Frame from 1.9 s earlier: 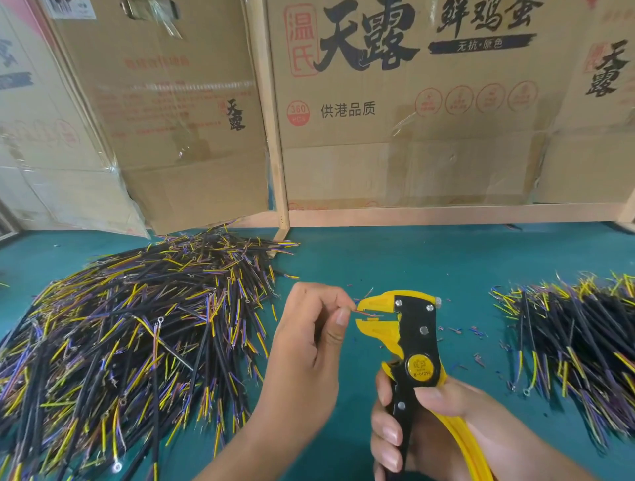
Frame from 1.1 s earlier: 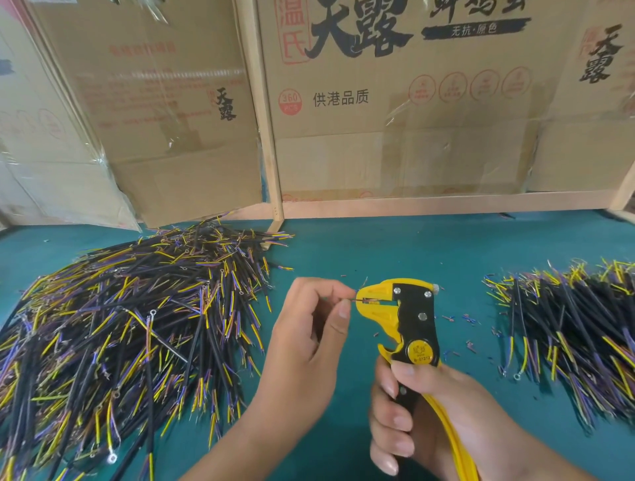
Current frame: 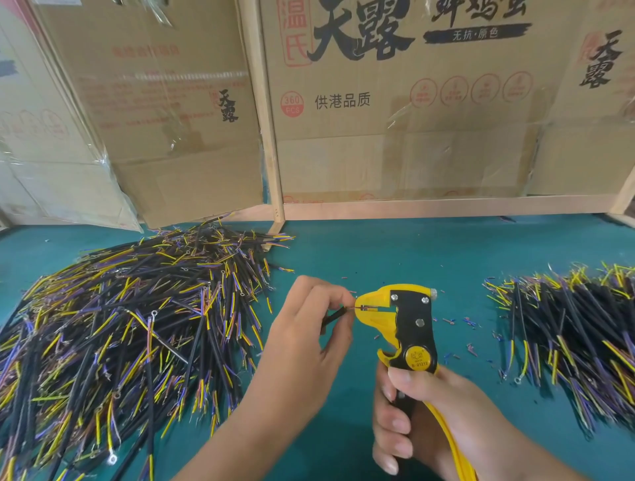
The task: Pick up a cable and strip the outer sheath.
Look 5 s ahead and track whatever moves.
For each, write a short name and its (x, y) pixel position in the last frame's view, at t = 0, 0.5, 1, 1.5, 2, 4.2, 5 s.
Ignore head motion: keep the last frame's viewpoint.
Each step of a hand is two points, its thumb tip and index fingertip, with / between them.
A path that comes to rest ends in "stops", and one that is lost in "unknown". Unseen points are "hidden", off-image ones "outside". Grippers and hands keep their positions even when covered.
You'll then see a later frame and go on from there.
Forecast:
left hand: (343, 311)/(348, 310) (345, 314)/(345, 313) (347, 326)/(329, 334) (341, 332)/(329, 338) (349, 335)/(335, 346) unknown
right hand: (386, 392)/(388, 398) (382, 394)/(384, 403) (384, 372)/(382, 400) (383, 386)/(397, 416) (381, 373)/(410, 410) unknown

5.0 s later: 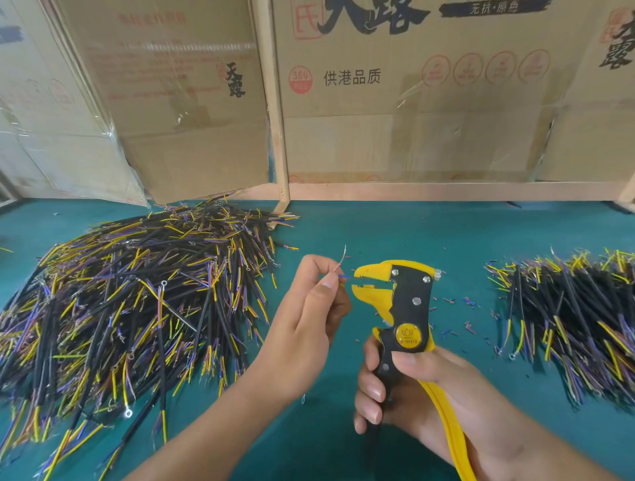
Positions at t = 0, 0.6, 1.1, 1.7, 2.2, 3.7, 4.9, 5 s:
yellow and black wire stripper: hidden hidden hidden (417, 338) (420, 336) (424, 332) (411, 329) (408, 329)
black cable with coloured wires: hidden hidden hidden (349, 283) (353, 284) (348, 292) (322, 286) (323, 287)

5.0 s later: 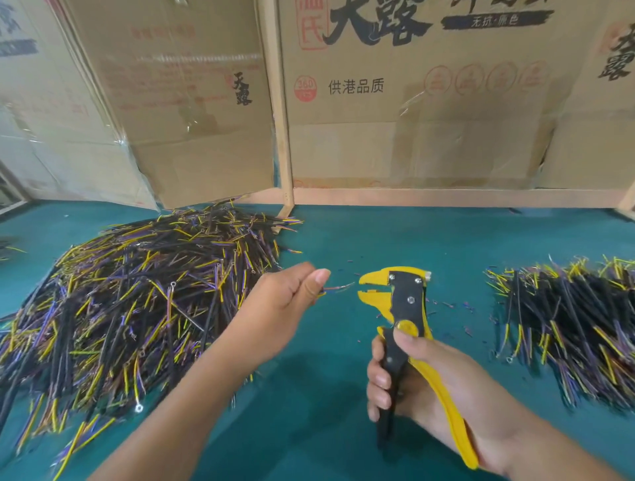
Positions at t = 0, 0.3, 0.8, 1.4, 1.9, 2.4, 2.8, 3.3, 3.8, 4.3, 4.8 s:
yellow and black wire stripper: (407, 331) (426, 317) (419, 322) (413, 330) (407, 338) (404, 344) (413, 345) (418, 338) (441, 323) (436, 313) (431, 312)
black cable with coloured wires: (326, 290) (327, 286) (334, 280) (337, 294) (340, 299) (328, 307) (329, 308) (329, 314) (301, 303) (308, 284) (308, 292)
left hand: (325, 272)/(306, 302) (327, 264)/(305, 300) (336, 282)/(314, 308) (333, 300)/(306, 314) (333, 304)/(308, 317) (345, 314)/(322, 325) (348, 315)/(322, 326) (351, 323)/(328, 332) (295, 296)/(277, 312) (304, 281)/(302, 307) (334, 285)/(309, 316)
right hand: (384, 338)/(371, 360) (411, 322)/(390, 342) (412, 342)/(386, 355) (383, 336)/(372, 363) (384, 343)/(368, 378) (383, 354)/(366, 384) (385, 355)/(385, 390) (391, 342)/(407, 390) (422, 329)/(429, 368) (416, 309)/(397, 332) (412, 310)/(391, 340)

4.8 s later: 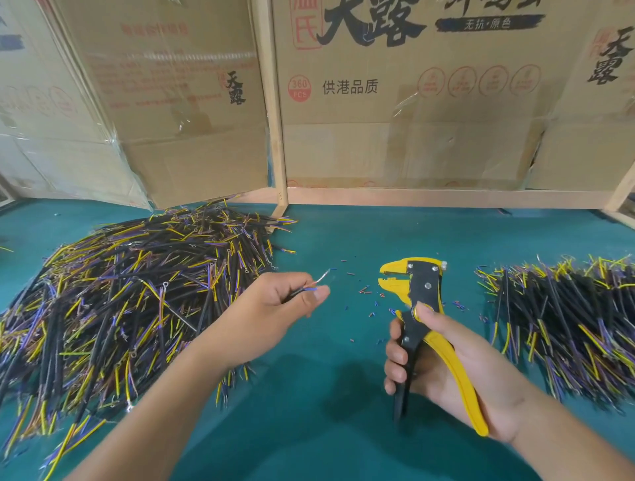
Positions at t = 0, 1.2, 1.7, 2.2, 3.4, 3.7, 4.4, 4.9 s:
yellow and black wire stripper: (422, 311) (422, 314) (423, 326) (430, 310) (427, 305) stops
black cable with coloured wires: (301, 292) (317, 254) (493, 290) hidden hidden hidden hidden hidden
black cable with coloured wires: hidden hidden hidden hidden (271, 265) (318, 327) (330, 299) (319, 281)
left hand: (327, 285)/(301, 315) (314, 256)/(322, 301) (470, 208)/(485, 231) (443, 215)/(439, 226) (268, 258)/(252, 270) (307, 326)/(291, 341) (324, 311)/(333, 315) (321, 283)/(324, 275)
right hand: (404, 309)/(383, 339) (406, 315)/(387, 338) (408, 309)/(405, 330) (331, 270)/(324, 297) (402, 312)/(391, 330) stops

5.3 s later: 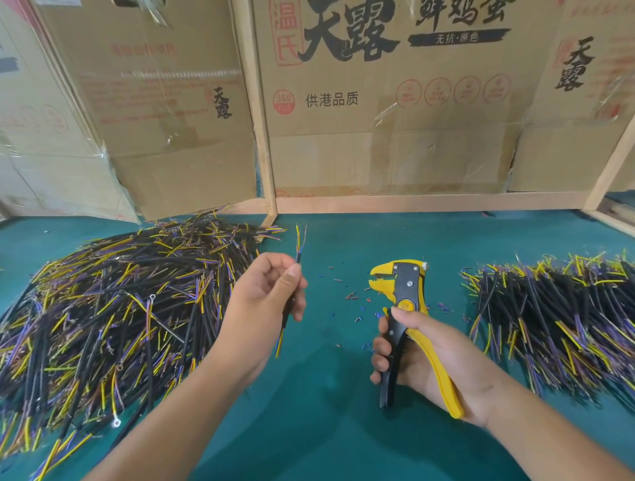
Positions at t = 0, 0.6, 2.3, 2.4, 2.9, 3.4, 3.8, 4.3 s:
yellow and black wire stripper: (406, 308) (405, 308) (397, 316) (392, 323) (391, 334) (389, 347) (391, 344) (398, 330)
black cable with coloured wires: (291, 296) (296, 311) (298, 300) (299, 307) (313, 325) (315, 329) (316, 328) (311, 321)
left hand: (293, 268)/(295, 274) (316, 280)/(311, 261) (309, 303)/(312, 289) (313, 309)/(315, 295) (328, 331)/(330, 311) (329, 336)/(331, 313) (328, 335)/(329, 308) (326, 328)/(321, 319)
right hand: (383, 314)/(376, 333) (382, 315)/(373, 332) (381, 330)/(368, 344) (376, 336)/(362, 351) unknown

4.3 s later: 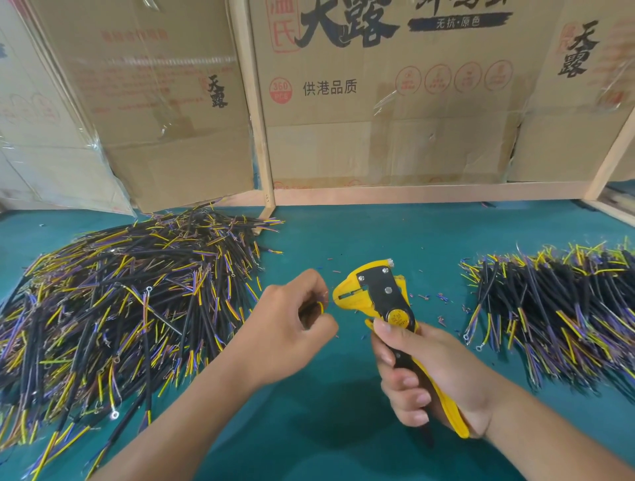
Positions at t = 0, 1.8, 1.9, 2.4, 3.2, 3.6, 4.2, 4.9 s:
yellow and black wire stripper: (398, 319) (393, 343) (393, 344) (392, 345) (390, 348) (387, 338) (408, 301) (420, 297)
black cable with coloured wires: (310, 311) (314, 332) (314, 333) (313, 334) (312, 332) (314, 329) (301, 312) (352, 270)
left hand: (325, 318)/(320, 310) (343, 340)/(344, 295) (344, 341)/(344, 296) (345, 349)/(345, 297) (338, 340)/(340, 285) (339, 340)/(335, 286) (335, 338)/(326, 276) (377, 258)/(366, 291)
right hand: (373, 326)/(391, 362) (380, 363)/(372, 380) (382, 363)/(375, 381) unknown

